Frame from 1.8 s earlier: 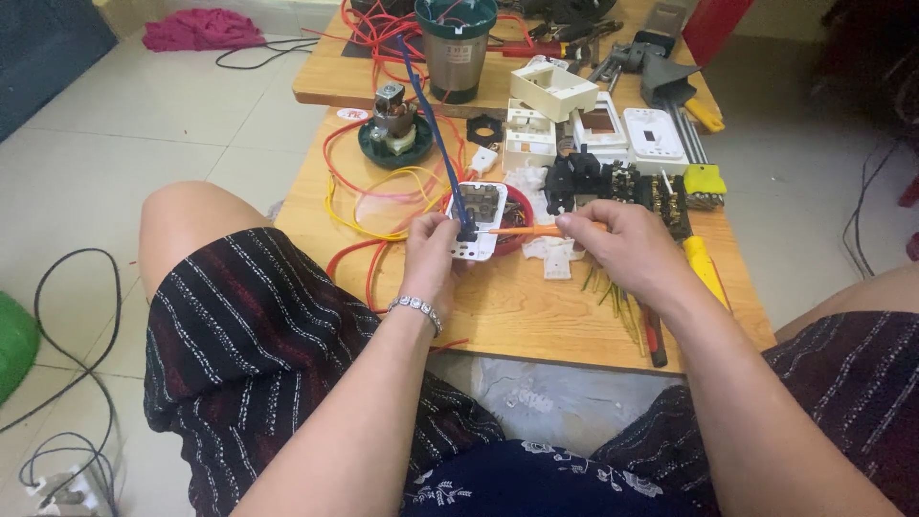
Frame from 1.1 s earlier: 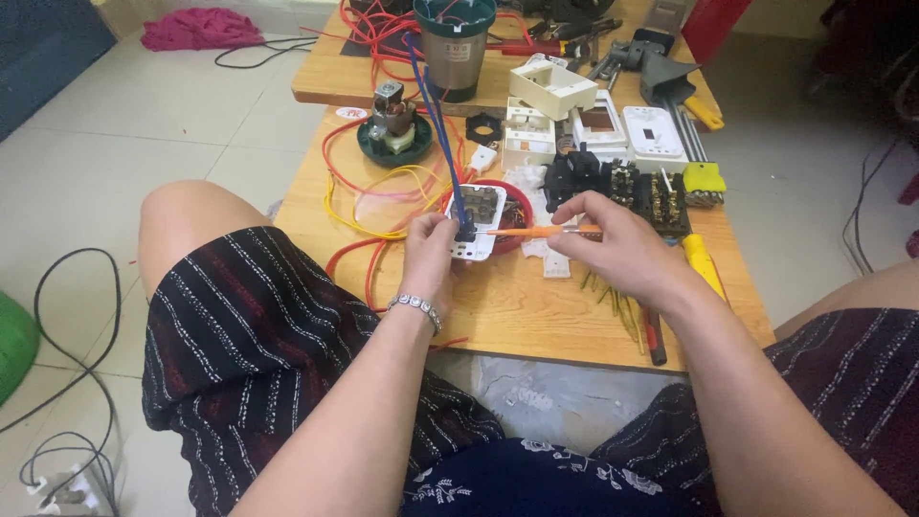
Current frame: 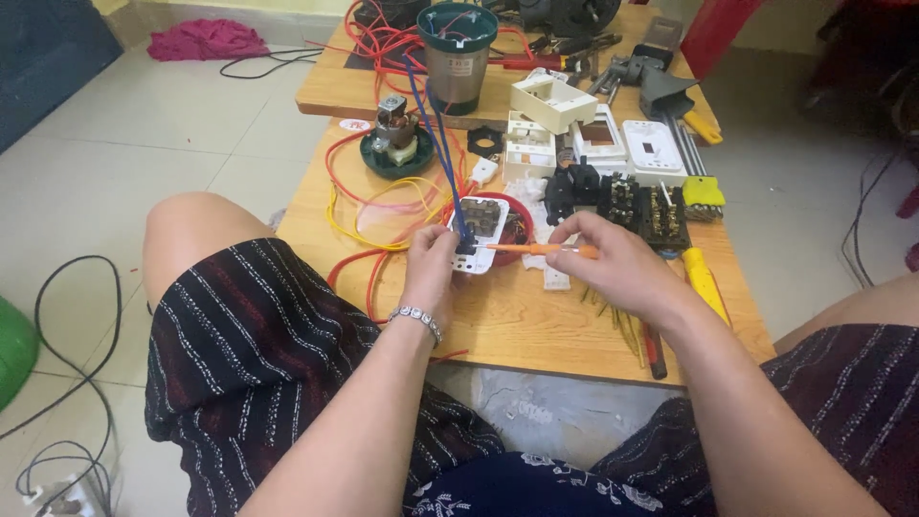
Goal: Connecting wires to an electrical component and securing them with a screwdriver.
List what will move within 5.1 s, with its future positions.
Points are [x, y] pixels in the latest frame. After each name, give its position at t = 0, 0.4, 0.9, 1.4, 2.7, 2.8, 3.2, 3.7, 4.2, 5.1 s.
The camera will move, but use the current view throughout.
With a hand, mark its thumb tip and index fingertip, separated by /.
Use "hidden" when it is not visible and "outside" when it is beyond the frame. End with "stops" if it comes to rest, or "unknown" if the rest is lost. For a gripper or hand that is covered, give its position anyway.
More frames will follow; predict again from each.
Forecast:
orange tester screwdriver: [536, 248] [536, 248] [536, 252] [520, 265] [531, 246] [530, 247] [531, 245] [537, 241] [530, 251] [535, 254]
left hand: [458, 234]/[449, 226] [464, 237]/[455, 228] [454, 235]/[447, 226] [451, 237]/[445, 231] [454, 206]/[456, 228] [455, 206]/[455, 227] [457, 208]/[457, 229] [467, 208]/[464, 227] [469, 214]/[465, 233] [473, 217]/[467, 234]
right hand: [559, 264]/[557, 250] [557, 249]/[554, 255] [548, 267]/[550, 259] [541, 270]/[547, 282] [552, 258]/[539, 245] [547, 259]/[539, 246] [544, 258]/[538, 241] [544, 256]/[538, 235] [545, 260]/[539, 254] [543, 264]/[547, 255]

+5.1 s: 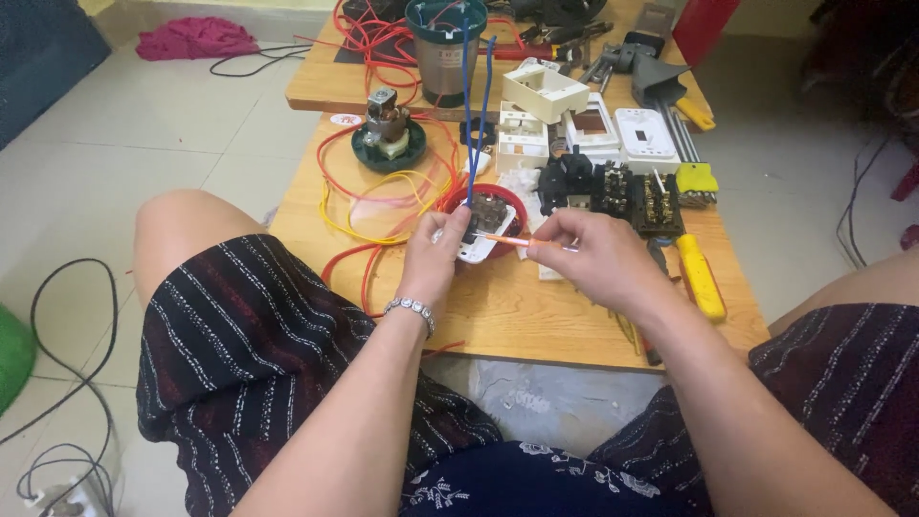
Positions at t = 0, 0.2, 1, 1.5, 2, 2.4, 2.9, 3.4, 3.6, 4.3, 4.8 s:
orange tester screwdriver: [527, 243] [524, 243] [520, 247] [523, 247] [516, 250] [517, 251] [524, 255] [520, 259] [522, 256] [512, 256] [511, 253]
left hand: [465, 207]/[459, 225] [467, 208]/[460, 227] [474, 212]/[466, 231] [475, 215]/[467, 231] [474, 212]/[467, 229] [477, 213]/[468, 231] [478, 217]/[470, 233] [473, 217]/[465, 233] [471, 216]/[465, 232] [494, 229]/[470, 242] [478, 220]/[476, 236]
right hand: [535, 253]/[539, 244] [538, 252]/[535, 251] [535, 256]/[526, 252] [528, 263]/[520, 249] [528, 260]/[517, 252] [530, 252]/[515, 254] [525, 267]/[519, 254] [515, 270]/[521, 264] [531, 268]/[525, 259] [526, 268]/[521, 268] [524, 268]/[520, 267]

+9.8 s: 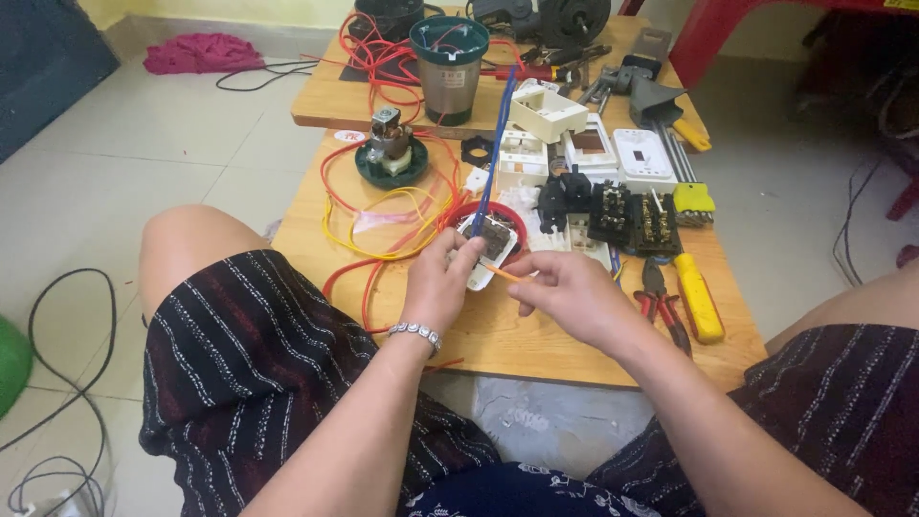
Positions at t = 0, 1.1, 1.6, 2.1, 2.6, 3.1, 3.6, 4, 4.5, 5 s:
white switch plate with blue wires: [487, 250] [490, 243] [491, 246] [494, 250] [495, 250] [495, 252] [471, 231] [489, 239] [523, 266] [523, 281]
orange tester screwdriver: [511, 277] [526, 273] [527, 280] [520, 275] [522, 269] [524, 271] [525, 243] [561, 276] [562, 332] [562, 332]
left hand: [480, 243]/[475, 260] [464, 228]/[480, 241] [461, 226]/[481, 244] [474, 234]/[489, 255] [475, 237]/[491, 260] [481, 239]/[491, 257] [453, 221]/[469, 233] [474, 231]/[485, 240] [514, 263]/[508, 254] [523, 277]/[510, 274]
right hand: [517, 293]/[506, 278] [528, 282]/[524, 258] [532, 290]/[523, 262] [529, 288]/[521, 269] [530, 284]/[523, 266] [536, 279]/[524, 267] [534, 253]/[536, 242] [552, 291]/[562, 250] [540, 237]/[537, 225] [525, 241]/[530, 233]

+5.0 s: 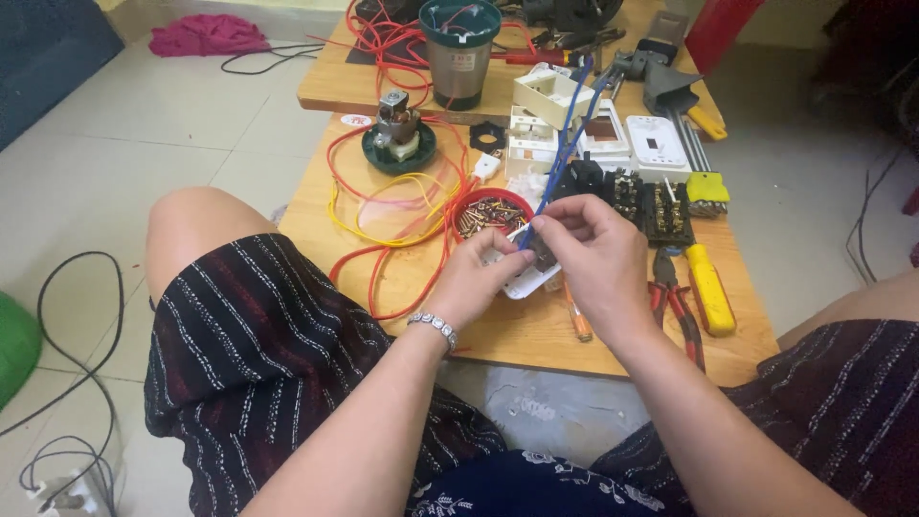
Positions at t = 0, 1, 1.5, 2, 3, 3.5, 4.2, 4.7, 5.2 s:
white switch plate with blue wires: [533, 267] [530, 266] [532, 266] [540, 258] [541, 267] [526, 235] [537, 232] stops
left hand: [533, 264]/[519, 261] [535, 269]/[522, 264] [535, 267]/[523, 264] [537, 264]/[524, 261] [547, 275]/[539, 251] [491, 211]/[518, 220] [484, 216]/[498, 221] [481, 220]/[492, 223] [486, 218]/[484, 219]
right hand: [536, 226]/[542, 219] [552, 200]/[533, 206] [542, 198]/[529, 221] [568, 192]/[557, 189] [555, 207]/[552, 200] [553, 199]/[554, 219] [564, 229]/[576, 205] [563, 227]/[571, 209] [563, 229]/[570, 229]

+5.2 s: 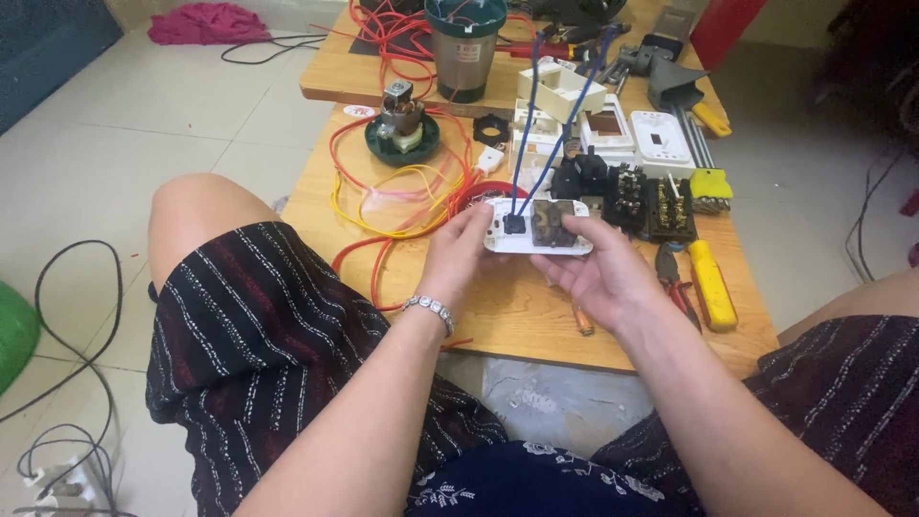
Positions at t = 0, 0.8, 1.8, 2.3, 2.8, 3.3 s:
white switch plate with blue wires: [538, 227] [539, 246] [534, 259] [536, 260] [543, 251] [546, 252]
left hand: [489, 205]/[488, 207] [519, 224]/[515, 206] [532, 235]/[528, 222] [538, 239]/[530, 226] [535, 230]/[530, 213] [527, 220]/[518, 222]
right hand: [567, 216]/[573, 217] [569, 206]/[556, 224] [557, 207]/[538, 226] [554, 211]/[535, 231] [570, 204]/[551, 223] [571, 197]/[554, 218]

